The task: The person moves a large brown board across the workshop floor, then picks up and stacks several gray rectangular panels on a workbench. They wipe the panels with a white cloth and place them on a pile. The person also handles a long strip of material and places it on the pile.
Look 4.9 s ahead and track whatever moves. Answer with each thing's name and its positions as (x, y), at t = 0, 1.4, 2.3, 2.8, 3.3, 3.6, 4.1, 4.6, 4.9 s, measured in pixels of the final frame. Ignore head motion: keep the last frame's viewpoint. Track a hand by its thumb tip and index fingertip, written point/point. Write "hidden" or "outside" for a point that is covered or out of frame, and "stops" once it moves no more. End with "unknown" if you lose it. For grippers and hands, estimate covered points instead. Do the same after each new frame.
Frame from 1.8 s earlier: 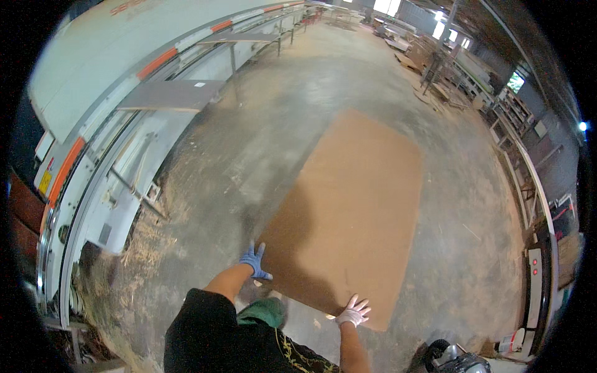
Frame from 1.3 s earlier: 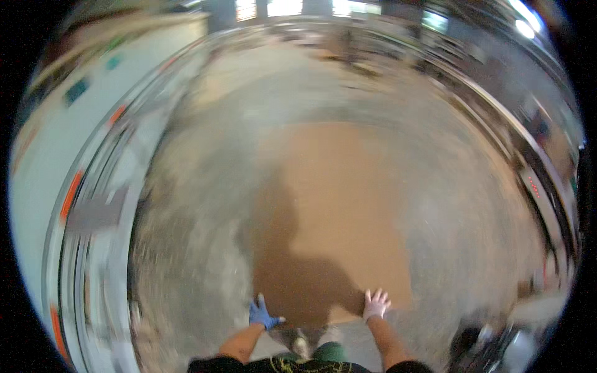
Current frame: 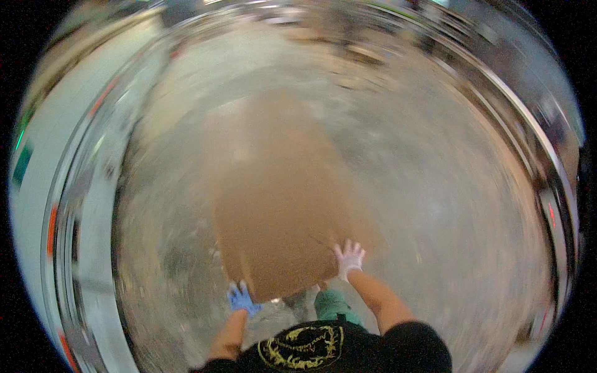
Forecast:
large brown board on a cart: (280, 196) (223, 47) (225, 29) (228, 22) (231, 19) (233, 14) (235, 13) stops
left hand: (264, 306)/(241, 283) (213, 102)/(207, 96) (215, 56)/(211, 55) (219, 41)/(216, 41) unknown
right hand: (338, 277)/(338, 247) (252, 80)/(253, 72) (242, 44)/(242, 42) (242, 35)/(242, 33) (241, 27)/(241, 26) (242, 24)/(242, 23) (238, 22)/(238, 21) (232, 20)/(234, 18) (231, 18)/(234, 17)

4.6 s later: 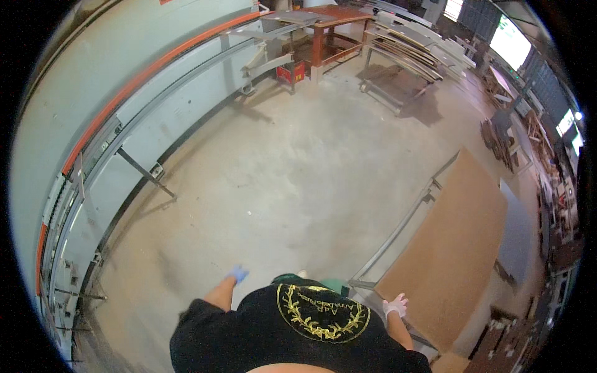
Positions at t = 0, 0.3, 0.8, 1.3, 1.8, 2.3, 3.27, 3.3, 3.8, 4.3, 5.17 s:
large brown board on a cart: (454, 247) (462, 206) (498, 152) stops
stacked wide gray panels: hidden (286, 14) (286, 14) (286, 14) (286, 14) (285, 10) (300, 5) (302, 5) (326, 9) (356, 5) (398, 24)
left hand: (244, 277)/(237, 271) (307, 156)/(300, 151) (279, 182)/(273, 188) (295, 57)/(290, 57) (286, 20)/(276, 20) (279, 20)/(270, 19) (307, 16)/(297, 19) (310, 16)/(300, 19) (331, 25)/(331, 26) (344, 19)/(346, 22) (400, 27)/(402, 29)
right hand: (382, 301)/(402, 291) (403, 255)/(421, 250) (353, 131)/(357, 133) (360, 101)/(361, 107) (341, 48)/(342, 50) (309, 17)/(310, 17) (317, 15)/(317, 15) (319, 15)/(318, 15) (347, 18)/(348, 22) (362, 13)/(367, 18) (397, 33)/(398, 38)

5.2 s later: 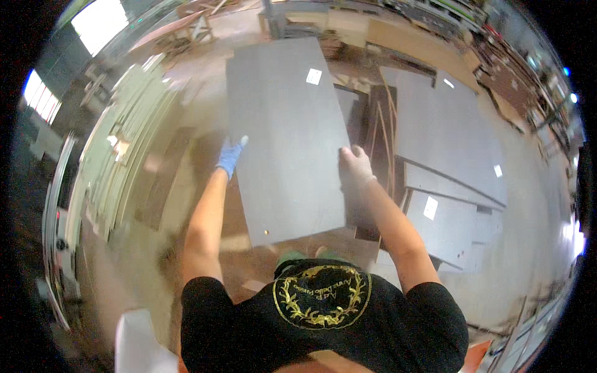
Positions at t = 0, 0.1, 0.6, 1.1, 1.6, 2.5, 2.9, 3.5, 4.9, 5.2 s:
stacked wide gray panels: (285, 140) (302, 141) (351, 159) stops
wide notched gray strip: (503, 361) (503, 361) (503, 361) (503, 361) (503, 361) (483, 369) outside outside outside outside
narrow gray strip with label: hidden hidden hidden hidden hidden outside (407, 370) outside outside outside
left hand: (246, 140)/(229, 139) (268, 153)/(251, 139) (330, 226)/(338, 224) (409, 336)/(412, 335) (461, 365)/(457, 371) (470, 369)/outside (451, 372)/outside outside outside outside
right hand: (344, 151)/(348, 152) (336, 166)/(343, 163) (370, 317)/(373, 315) outside outside outside outside outside outside (310, 370)/outside

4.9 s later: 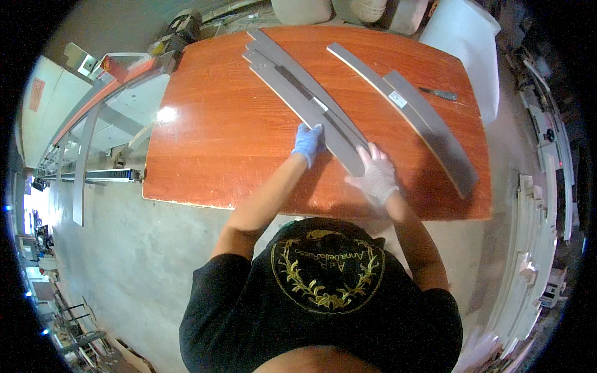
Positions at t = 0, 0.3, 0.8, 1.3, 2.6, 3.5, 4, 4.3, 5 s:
gray rectangular panel: (84, 159) (84, 159) (84, 159) (84, 159) (173, 266) (243, 371) hidden hidden hidden
long gray panel with corner holes: hidden hidden hidden hidden (83, 170) (83, 170) (83, 170) (94, 151) (119, 156)
narrow gray strip with label: (312, 96) (379, 108) (394, 99) stops
short gray strip with holes: (312, 112) (372, 123) (390, 135) (391, 130) hidden hidden (389, 121) stops
long gray strip with holes: (298, 98) (324, 107) (331, 111) (332, 82) stops
left hand: (324, 125)/(322, 124) (339, 147)/(335, 133) (352, 159)/(350, 139) (255, 161)/(238, 156) (199, 294)/(200, 284) (245, 372)/outside (111, 232)/(122, 235) (104, 210)/(113, 206) (158, 212)/(161, 209)
right hand: (352, 177)/(364, 145) (397, 182)/(408, 160) (400, 177)/(403, 167) (375, 164)/(375, 146) (191, 105)/(191, 116) (240, 215)/(238, 218) (219, 174)/(217, 171) (219, 179)/(218, 175) (212, 163)/(211, 154)

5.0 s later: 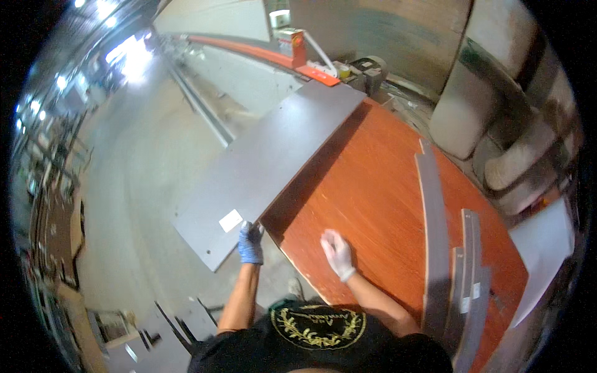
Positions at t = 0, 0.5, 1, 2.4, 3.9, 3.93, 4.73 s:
long gray panel with corner holes: (266, 163) (218, 323) outside hidden hidden hidden hidden
long gray strip with holes: (436, 238) hidden hidden (413, 267) (424, 275) (424, 276) (428, 289)
small metal scraper knife: (497, 301) hidden hidden (440, 351) (395, 372) (395, 372) hidden
left hand: (242, 225)/(246, 225) outside/(210, 370) outside (409, 327)/(432, 314) (413, 357)/(421, 355) (412, 358)/(421, 356) (413, 367)/(425, 364)
right hand: (324, 241)/(327, 232) (379, 230)/(364, 223) (293, 370)/(288, 366) (442, 357)/(448, 348) outside outside outside

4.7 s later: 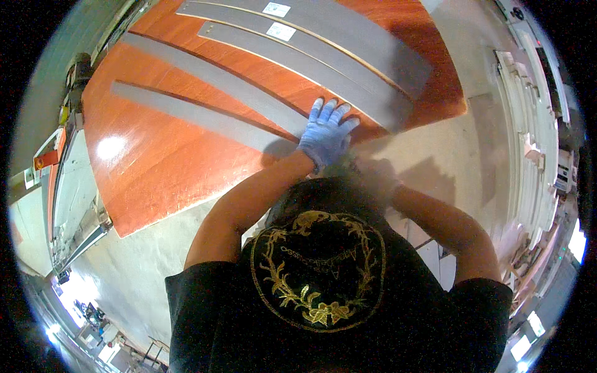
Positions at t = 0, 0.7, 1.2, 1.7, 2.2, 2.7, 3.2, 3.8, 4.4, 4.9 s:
narrow gray strip with label: (312, 45) (312, 45) (312, 45) (312, 45) (312, 45) (312, 45) (312, 45) (312, 45) (297, 54) (302, 54)
short gray strip with holes: (306, 65) (306, 65) (306, 65) (306, 65) (306, 65) (306, 65) (302, 72) (277, 88) (265, 81) (265, 81)
small metal scraper knife: hidden hidden (338, 154) (339, 155) (342, 156) (377, 148) (410, 141) (387, 133) (393, 138) hidden
left hand: (349, 136)/(357, 119) (353, 137)/(360, 116) (297, 130)/(295, 117) (282, 138)/(278, 131) (281, 138)/(277, 131) (288, 130)/(280, 114) (351, 107)/(345, 83) (336, 119)/(325, 89) (399, 114)/(405, 101) (402, 121)/(410, 106)
right hand: (350, 173)/(359, 165) (336, 165)/(341, 157) (339, 167)/(343, 159) (337, 160)/(348, 157) (335, 160)/(344, 158) (353, 165)/(360, 158) (408, 160)/(405, 157) (390, 145)/(394, 141) (392, 146)/(399, 144) (388, 147)/(393, 143)

